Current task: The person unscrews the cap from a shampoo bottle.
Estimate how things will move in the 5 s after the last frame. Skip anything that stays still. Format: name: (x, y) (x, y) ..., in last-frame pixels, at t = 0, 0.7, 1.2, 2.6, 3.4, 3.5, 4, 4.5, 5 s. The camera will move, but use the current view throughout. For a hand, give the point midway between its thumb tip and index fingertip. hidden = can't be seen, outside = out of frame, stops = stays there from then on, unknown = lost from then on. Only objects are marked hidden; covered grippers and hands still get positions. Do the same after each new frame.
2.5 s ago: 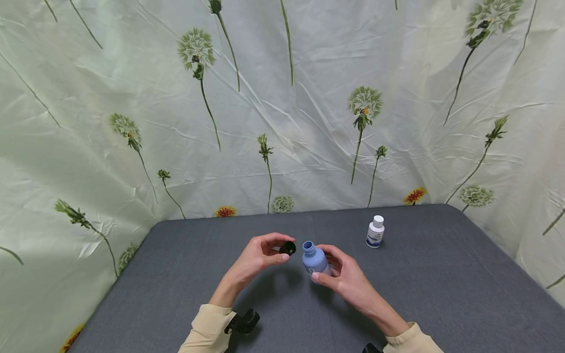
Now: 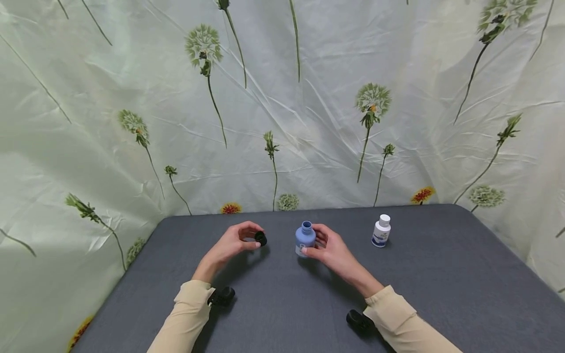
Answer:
blue plastic bottle: (305, 239) (294, 232) (287, 231) stops
left hand: (259, 240) (251, 240) (249, 238) (247, 242) (241, 238) (241, 238) (257, 242) (280, 250) (303, 255)
right hand: (302, 239) (291, 231) (284, 230) (281, 232) (294, 231) (296, 231) (309, 236) (319, 242) (335, 250)

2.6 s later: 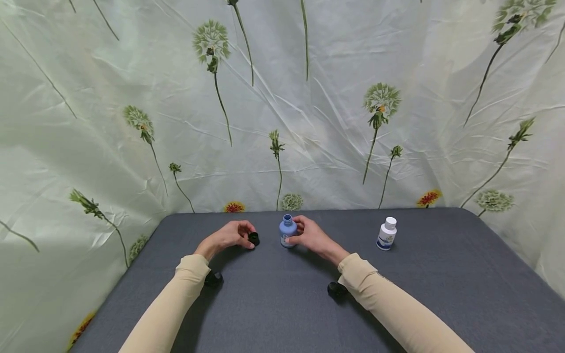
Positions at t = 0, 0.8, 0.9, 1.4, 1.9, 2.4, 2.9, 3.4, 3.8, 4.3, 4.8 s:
left hand: (251, 242) (244, 237) (245, 237) (261, 242) (284, 250) (308, 256) (332, 256) (346, 251) (352, 250) (357, 245) (359, 239)
right hand: (285, 232) (298, 232) (301, 232) (313, 237) (324, 243) (340, 252) (359, 257) (374, 255) (386, 252) (395, 248) (393, 242)

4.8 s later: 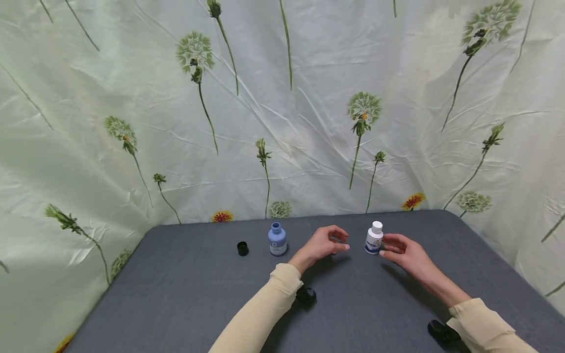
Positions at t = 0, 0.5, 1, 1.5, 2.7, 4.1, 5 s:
white bottle with white cap: (374, 238) (374, 238) (374, 238) (374, 238) (374, 238) (362, 235) (344, 234)
left hand: (347, 243) (355, 235) (363, 228) (373, 228) (378, 227) (363, 223) (345, 221)
right hand: (380, 245) (377, 242) (375, 240) (372, 239) (371, 240) (360, 236) (342, 235)

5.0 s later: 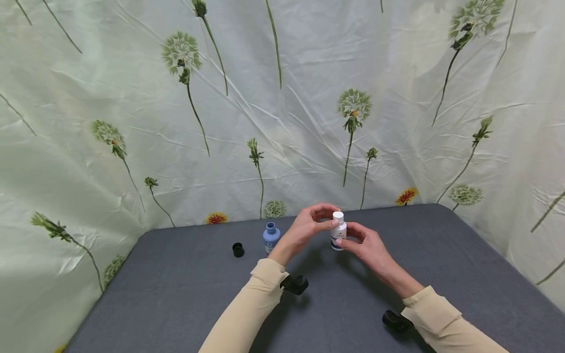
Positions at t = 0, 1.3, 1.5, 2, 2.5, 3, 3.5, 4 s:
white bottle with white cap: (338, 231) (320, 236) (316, 239) (314, 249) (316, 255) (318, 265) stops
left hand: (339, 218) (318, 222) (315, 225) (312, 234) (314, 242) (316, 251) stops
right hand: (336, 233) (315, 239) (312, 242) (309, 251) (310, 258) (312, 267) stops

